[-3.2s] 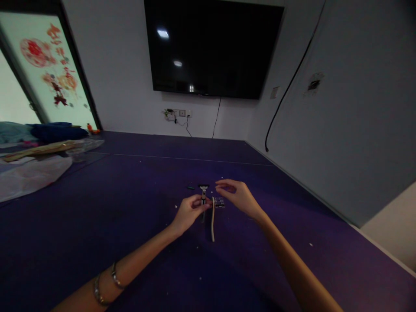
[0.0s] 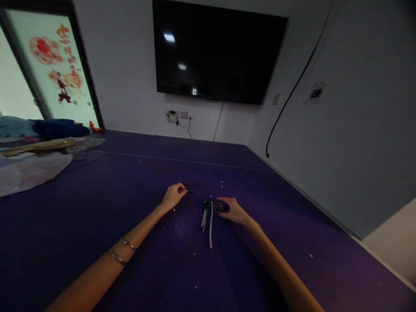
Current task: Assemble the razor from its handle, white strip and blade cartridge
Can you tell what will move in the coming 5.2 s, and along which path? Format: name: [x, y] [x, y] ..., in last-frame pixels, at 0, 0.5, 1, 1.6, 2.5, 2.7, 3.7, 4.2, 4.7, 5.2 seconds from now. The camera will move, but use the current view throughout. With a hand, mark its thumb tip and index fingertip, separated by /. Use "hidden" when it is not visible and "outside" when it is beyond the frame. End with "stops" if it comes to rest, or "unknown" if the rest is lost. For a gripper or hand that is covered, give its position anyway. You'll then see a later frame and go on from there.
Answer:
small dark blade cartridge: [190, 192] [191, 192] [191, 191] [215, 192] [217, 197] [221, 199] [221, 206] stops
left hand: [187, 191]/[186, 191] [187, 191]/[191, 189] [187, 191]/[191, 190] [210, 195]/[213, 192] [211, 197]/[213, 192] [214, 206]/[218, 195] [217, 213]/[220, 205] [216, 213]/[220, 209] [217, 214]/[219, 210] [217, 208]/[219, 202]
right hand: [221, 215]/[217, 200] [223, 214]/[219, 201] [225, 210]/[220, 199] [221, 198]/[217, 191] [221, 200]/[218, 198] [225, 200]/[222, 199] [223, 207]/[219, 206] [224, 207]/[219, 208] [228, 203]/[224, 203] [229, 203]/[225, 202]

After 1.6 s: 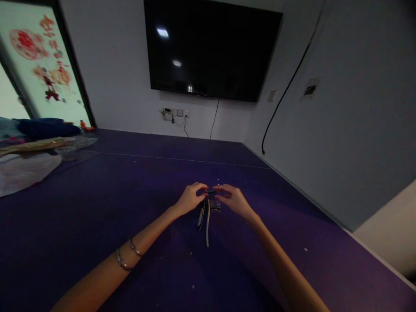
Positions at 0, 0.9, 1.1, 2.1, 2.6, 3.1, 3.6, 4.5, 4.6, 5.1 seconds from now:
grey and black razor handle: [201, 214] [201, 214] [201, 214] [201, 214] [201, 214] [201, 214] [201, 214] [202, 213] [203, 210] [207, 202]
small dark blade cartridge: [211, 191] [212, 196] [217, 197] [217, 205] stops
left hand: [206, 194]/[209, 190] [207, 195]/[209, 190] [210, 204]/[214, 194] [214, 211]/[216, 203] [213, 212]/[216, 207] [214, 212]/[216, 208] [214, 206]/[215, 201] [202, 220]/[198, 222] [202, 216]/[198, 218] [206, 210]/[202, 210]
right hand: [217, 196]/[213, 189] [218, 198]/[214, 197] [221, 198]/[218, 197] [220, 205]/[215, 204] [220, 204]/[216, 206] [224, 201]/[220, 201] [226, 201]/[222, 200] [226, 200]/[222, 199] [225, 197]/[223, 195] [206, 199]/[208, 199]

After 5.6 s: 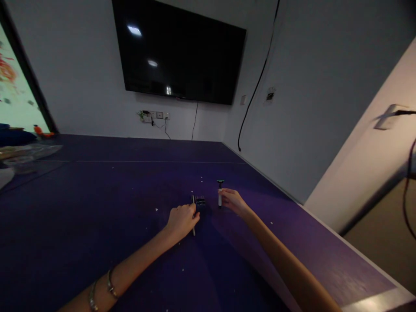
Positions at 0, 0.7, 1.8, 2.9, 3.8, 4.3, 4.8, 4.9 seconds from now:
grey and black razor handle: [220, 196] [251, 206] stops
long curved white strip: [194, 211] [194, 211] [212, 207] [260, 210] stops
small dark blade cartridge: [201, 200] [201, 200] [201, 200] [200, 200] [218, 209] [226, 212] [266, 199] [266, 201]
clear plastic blade cartridge tray: [201, 202] [201, 202] [201, 202] [200, 202] [218, 211] [226, 215] [266, 201] [266, 203]
left hand: [197, 213]/[194, 214] [199, 216]/[192, 219] [210, 215]/[206, 215] [199, 206]/[200, 195] [216, 217]/[220, 199] [224, 222]/[225, 202] [197, 205]/[195, 198] [197, 206]/[195, 199]
right hand: [219, 193]/[218, 193] [250, 205]/[247, 203] [209, 202]/[210, 198] [256, 203]/[255, 205] [230, 224]/[222, 202] [231, 221]/[225, 207] [271, 204]/[265, 195] [272, 206]/[265, 197]

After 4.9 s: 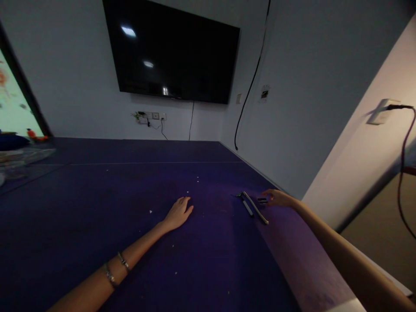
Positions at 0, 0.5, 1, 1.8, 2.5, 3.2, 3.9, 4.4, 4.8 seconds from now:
left hand: [192, 206]/[191, 199] [192, 207]/[190, 200] [192, 208]/[192, 201] [158, 205]/[164, 197] [155, 209]/[157, 202] stops
right hand: [268, 204]/[261, 196] [266, 207]/[256, 199] [265, 205]/[255, 195] [210, 210]/[209, 201] [210, 213]/[209, 205] [211, 213]/[209, 204] [211, 213]/[209, 205] [241, 200]/[238, 196] [251, 211]/[251, 211]

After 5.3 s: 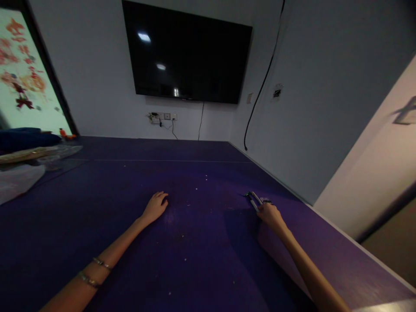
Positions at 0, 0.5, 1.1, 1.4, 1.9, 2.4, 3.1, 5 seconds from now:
grey and black razor handle: [254, 204] [225, 196] [212, 200] [190, 198] [181, 200] stops
long curved white strip: [259, 200] [259, 200] [259, 200] [259, 200] [259, 200] [259, 203] [196, 201] [195, 201]
left hand: [166, 199]/[168, 195] [219, 199]/[219, 207] [216, 198]/[212, 208] [192, 194]/[191, 197] [185, 198]/[181, 199] [185, 199]/[181, 203] [187, 198]/[182, 203] [180, 194]/[179, 202]
right hand: [260, 212]/[258, 213] [231, 206]/[228, 209] [215, 216]/[212, 211] [236, 209]/[236, 206] [265, 208]/[270, 210] [261, 209]/[265, 214] [196, 203]/[199, 206] [274, 207]/[262, 199]

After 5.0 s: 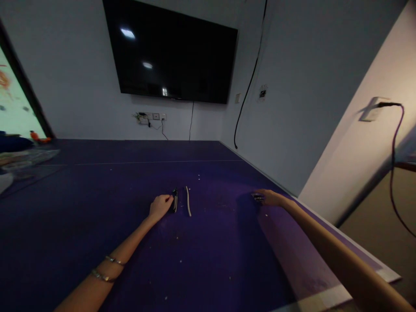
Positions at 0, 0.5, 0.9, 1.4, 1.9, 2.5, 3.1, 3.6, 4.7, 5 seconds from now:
small dark blade cartridge: [258, 197] [257, 195] [222, 192] [199, 195] stops
clear plastic blade cartridge tray: [258, 198] [257, 197] [222, 193] [199, 197] stops
left hand: [172, 196]/[172, 204] [173, 197]/[172, 206] [173, 198]/[172, 206] [175, 199]/[173, 208] [174, 200]/[173, 208] [173, 199]/[172, 208] [153, 193]/[152, 189] [153, 195]/[152, 190] [179, 197]/[174, 199] [179, 197]/[176, 198]
right hand: [264, 202]/[253, 195] [260, 199]/[253, 192] [226, 197]/[220, 191] [202, 200]/[194, 195] [202, 200]/[196, 194] [202, 198]/[198, 190] [220, 194]/[218, 188] stops

